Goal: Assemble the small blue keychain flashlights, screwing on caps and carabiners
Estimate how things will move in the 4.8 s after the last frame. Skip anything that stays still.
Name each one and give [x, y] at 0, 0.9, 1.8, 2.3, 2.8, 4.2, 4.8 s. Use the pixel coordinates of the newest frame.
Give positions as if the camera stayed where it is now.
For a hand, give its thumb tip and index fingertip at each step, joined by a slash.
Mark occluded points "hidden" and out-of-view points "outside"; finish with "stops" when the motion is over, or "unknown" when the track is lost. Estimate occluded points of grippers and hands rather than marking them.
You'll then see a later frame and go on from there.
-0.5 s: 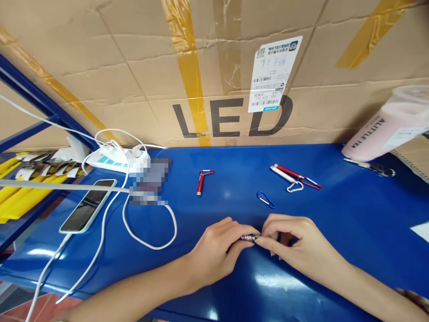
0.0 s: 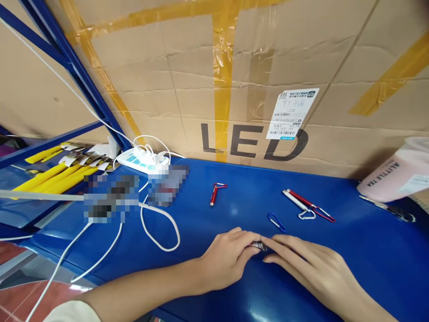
small blue flashlight with silver cap: [257, 244] [265, 277] [255, 259] [248, 244] [256, 233] [254, 240] [256, 245]
blue carabiner: [276, 222] [276, 222] [276, 222] [276, 220] [273, 245] [269, 249] [272, 252]
left hand: [255, 246]/[264, 246] [266, 277]/[256, 284] [269, 263]/[267, 263] [265, 251]/[258, 247] [269, 235]/[260, 240] [267, 243]/[256, 248] [268, 249]/[261, 254]

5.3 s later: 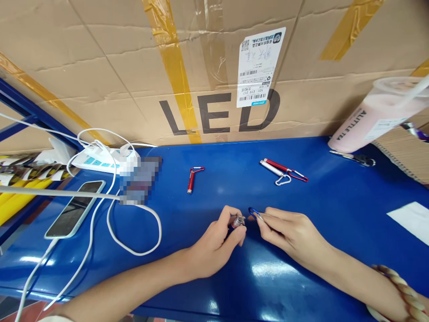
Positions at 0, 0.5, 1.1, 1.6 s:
small blue flashlight with silver cap: [237, 222] [227, 218] [232, 224] [235, 230]
blue carabiner: [255, 214] [245, 225] [247, 232] [249, 231]
left hand: [244, 225]/[242, 228] [241, 219]/[232, 226] [242, 227]/[235, 235] [242, 231]/[235, 240]
right hand: [258, 222]/[258, 230] [252, 231]/[239, 218] [251, 238]/[242, 227] [251, 235]/[244, 228]

